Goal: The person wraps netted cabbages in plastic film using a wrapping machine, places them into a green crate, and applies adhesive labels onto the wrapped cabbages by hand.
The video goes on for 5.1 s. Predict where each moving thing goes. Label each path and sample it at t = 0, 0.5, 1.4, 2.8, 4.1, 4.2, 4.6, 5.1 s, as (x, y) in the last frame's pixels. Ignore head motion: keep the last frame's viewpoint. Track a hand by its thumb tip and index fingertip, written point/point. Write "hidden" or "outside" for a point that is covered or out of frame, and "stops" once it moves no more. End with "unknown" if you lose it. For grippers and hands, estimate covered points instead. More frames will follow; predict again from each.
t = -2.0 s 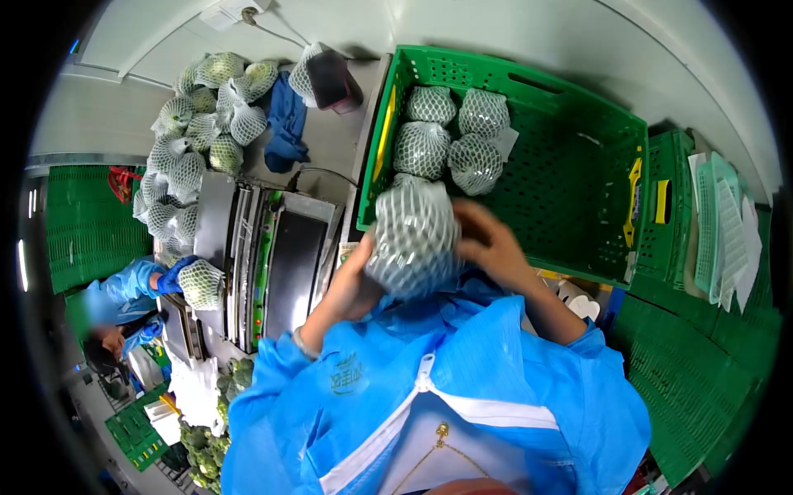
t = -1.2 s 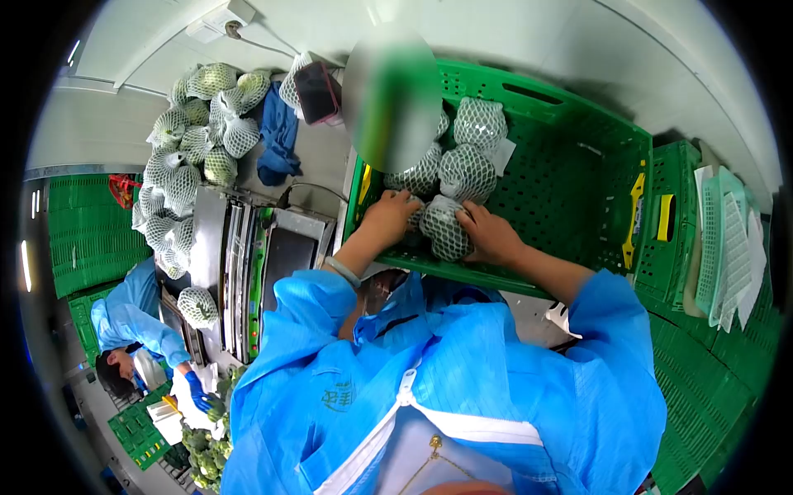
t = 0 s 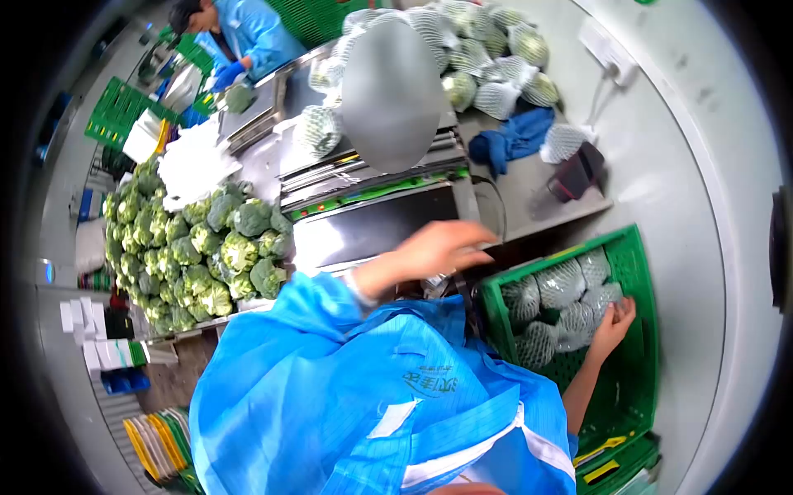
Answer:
vegetable in white foam net: (317, 131) (320, 127) (363, 129) (377, 221) (430, 342) (456, 359) (573, 362) (608, 339)
clear plastic wrapping film: hidden (324, 174) (357, 170) (385, 186) hidden hidden hidden hidden
left hand: (477, 257)/(486, 238) (320, 149)/(298, 122) (317, 180)/(313, 186) (335, 219)/(348, 233) (485, 301)/(484, 321) (510, 306)/(510, 333) (593, 332)/(590, 349) (562, 313)/(584, 298)
right hand: (602, 301)/(618, 294) (344, 152)/(342, 113) (409, 153)/(420, 154) (399, 205)/(409, 219) (481, 317)/(500, 300) (507, 374)/(528, 326) (588, 386)/(615, 367) (598, 345)/(623, 351)

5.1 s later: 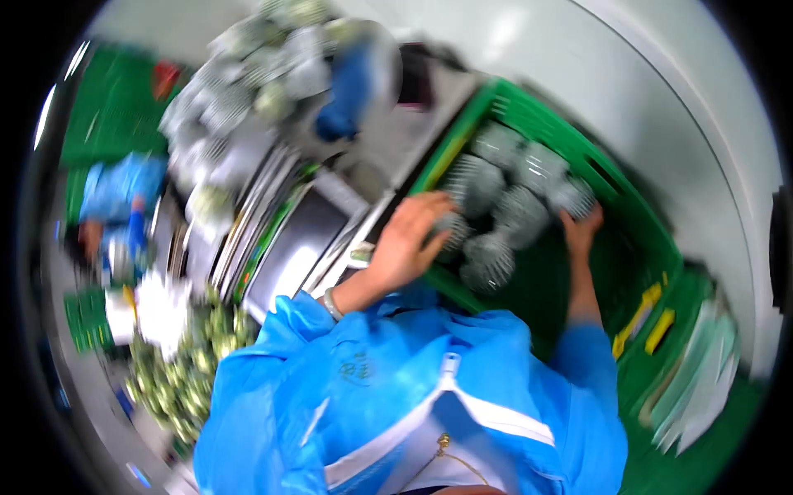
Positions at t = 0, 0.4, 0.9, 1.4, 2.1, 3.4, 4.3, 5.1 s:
vegetable in white foam net: (211, 208) (211, 208) (211, 208) (208, 197) (245, 280) (268, 357) (581, 286) (508, 236)
clear plastic wrapping film: hidden (248, 230) (242, 235) (225, 203) (241, 251) hidden hidden (241, 240)
left hand: (446, 237)/(452, 208) (224, 279)/(222, 277) (216, 270)/(218, 276) (196, 205)/(202, 203) (225, 275)/(257, 279) (271, 290)/(287, 303) (544, 273)/(548, 248) (237, 275)/(238, 267)
right hand: (563, 212)/(595, 200) (424, 173)/(432, 147) (259, 189)/(266, 188) (212, 177)/(222, 172) (235, 271)/(256, 266) (250, 334)/(260, 329) (560, 305)/(595, 262) (531, 213)/(554, 184)

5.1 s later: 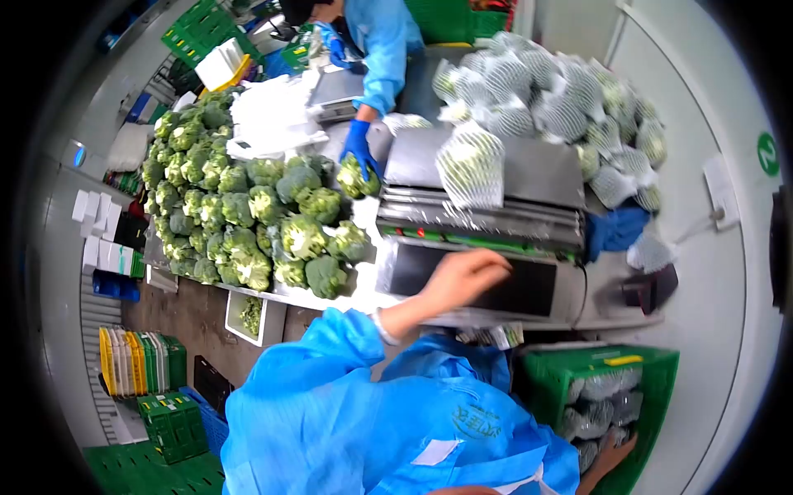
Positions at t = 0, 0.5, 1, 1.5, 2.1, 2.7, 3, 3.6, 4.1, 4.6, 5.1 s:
vegetable in white foam net: (613, 441) hidden hidden hidden hidden hidden hidden (572, 465) (572, 465) (572, 465) (568, 473)
vegetable in white foam net: (471, 165) (481, 153) (491, 161) (491, 161) (494, 157) (466, 255) (471, 281) (485, 290) (480, 384) (565, 466) outside
clear plastic wrapping film: (477, 220) (477, 220) (477, 220) (479, 220) (494, 197) (487, 242) (478, 226) stops
left hand: (497, 275)/(499, 268) (477, 168)/(462, 137) (424, 166)/(410, 152) (421, 196)/(416, 203) (477, 154)/(474, 135) (458, 236)/(463, 266) (427, 289)/(434, 302) (473, 276)/(468, 269) (536, 340)/(529, 360) (594, 410)/(579, 431) (575, 492)/outside
right hand: (612, 430)/(633, 428) (492, 191)/(512, 157) (549, 201)/(565, 181) (554, 221)/(554, 228) (517, 157)/(525, 156) (486, 266)/(498, 268) (499, 284)/(507, 303) (498, 293)/(496, 286) (517, 362)/(507, 353) (569, 492)/(593, 460) outside

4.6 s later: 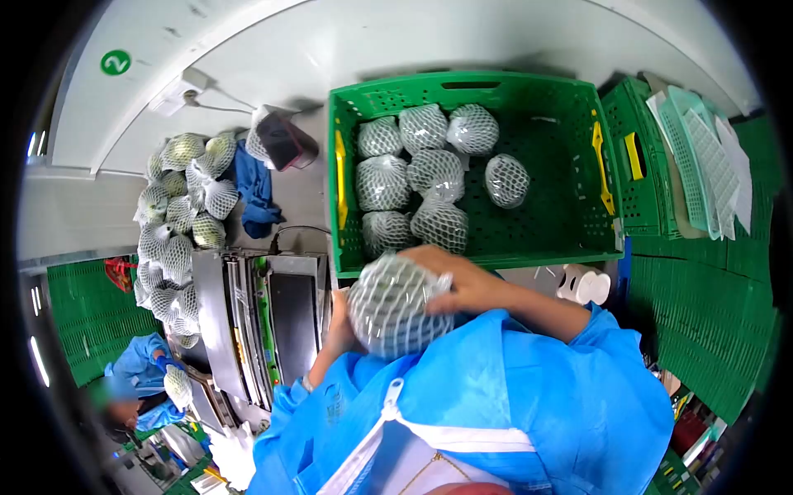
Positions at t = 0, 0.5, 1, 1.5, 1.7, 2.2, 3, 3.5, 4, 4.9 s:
vegetable in white foam net: (506, 181) (512, 187) (492, 184) (493, 181) (489, 180) (482, 179) stops
vegetable in white foam net: (399, 306) (575, 185) (512, 221) (507, 224) (484, 232) (480, 237) hidden hidden hidden hidden
vegetable in white foam net: (178, 387) (178, 387) (178, 387) (178, 387) (178, 387) (178, 387) (178, 387) (178, 387) (178, 387) (195, 398)
clear plastic wrapping film: (267, 331) (267, 331) (267, 331) (267, 331) (267, 331) (267, 331) (267, 331) (269, 332) (229, 327) (256, 358)
left hand: (334, 274)/(381, 265) (532, 180)/(541, 159) (476, 198)/(499, 187) (479, 200)/(501, 179) (475, 205)/(498, 188) (437, 224)/(441, 201) (293, 396)/(297, 385) (251, 382)/(254, 386) (192, 360)/(197, 358) (212, 382)/(218, 367)
right hand: (428, 304)/(402, 253) (593, 196)/(581, 159) (520, 247)/(509, 195) (523, 250)/(504, 199) (504, 252)/(479, 211) (491, 242)/(469, 209) (353, 338)/(355, 336) (238, 305)/(242, 295) (187, 315)/(190, 310) (201, 360)/(214, 355)

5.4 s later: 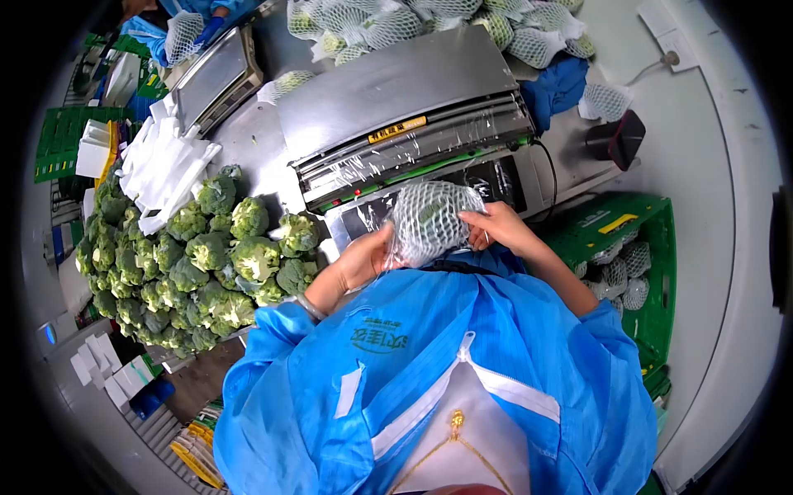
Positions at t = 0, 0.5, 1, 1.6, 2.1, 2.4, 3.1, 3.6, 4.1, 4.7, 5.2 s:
vegetable in white foam net: (434, 220) (444, 225) (423, 195) (408, 84) (381, 84) (379, 78) (379, 78) (383, 81) (432, 205) (436, 226) (490, 329)
clear plastic wrapping film: (415, 155) (415, 155) (415, 155) (415, 155) (415, 155) (408, 153) (390, 89) (407, 128) (424, 170) (412, 151) (412, 151)
left hand: (382, 217)/(408, 233) (370, 217)/(375, 229) (369, 192)/(385, 187) (346, 75)/(348, 64) (354, 102)/(336, 74) (331, 164)/(318, 163) (259, 100)/(271, 110) (384, 108)/(361, 64) (398, 218)/(410, 224) (402, 221)/(394, 222) (507, 267)/(497, 269)
right hand: (464, 212)/(467, 226) (486, 200)/(491, 218) (470, 199)/(468, 207) (449, 79)/(436, 56) (429, 94)/(437, 63) (478, 121)/(495, 117) (507, 47)/(498, 52) (407, 95)/(415, 72) (470, 207)/(473, 214) (472, 202)/(480, 210) (505, 315)/(500, 304)

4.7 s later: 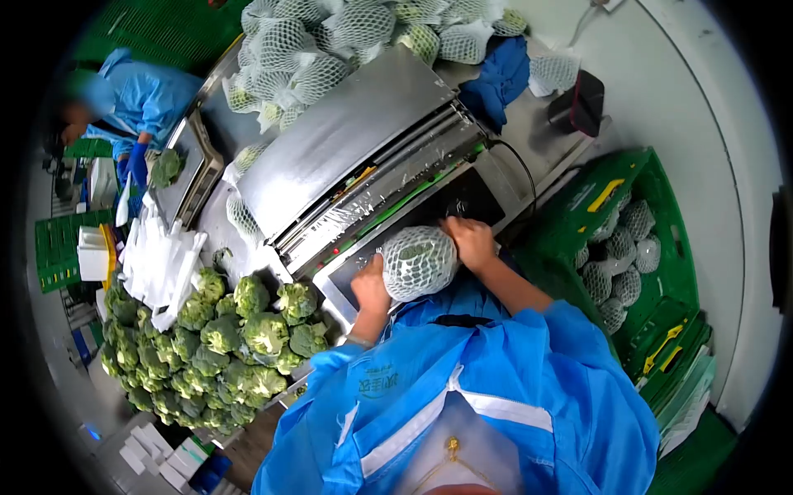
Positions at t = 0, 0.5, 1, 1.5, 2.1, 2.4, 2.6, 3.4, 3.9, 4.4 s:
vegetable in white foam net: (418, 262) (488, 356) (614, 345) (675, 303) (657, 281) (659, 288) (659, 288) hidden hidden hidden
vegetable in white foam net: (243, 215) (243, 215) (243, 215) (243, 215) (243, 215) (243, 215) (243, 215) (314, 155) stops
clear plastic wrapping film: (378, 196) (378, 196) (378, 196) (378, 196) (378, 196) (378, 196) (378, 196) (378, 196) (372, 199) (331, 167)
left hand: (385, 266)/(379, 269) (488, 291)/(481, 294) (594, 284)/(599, 296) (672, 293)/(683, 279) (669, 292)/(688, 273) (351, 210)/(330, 195) (245, 232)/(213, 235) (291, 196)/(281, 157) (296, 244)/(290, 250) (205, 233)/(216, 228)
right hand: (445, 229)/(456, 233) (496, 342)/(489, 331) (644, 377)/(645, 327) (678, 312)/(681, 303) (662, 279)/(679, 274) (620, 246)/(618, 236) (503, 266)/(498, 259) (332, 168)/(316, 114) (425, 145)/(439, 134) (403, 65)/(400, 71)

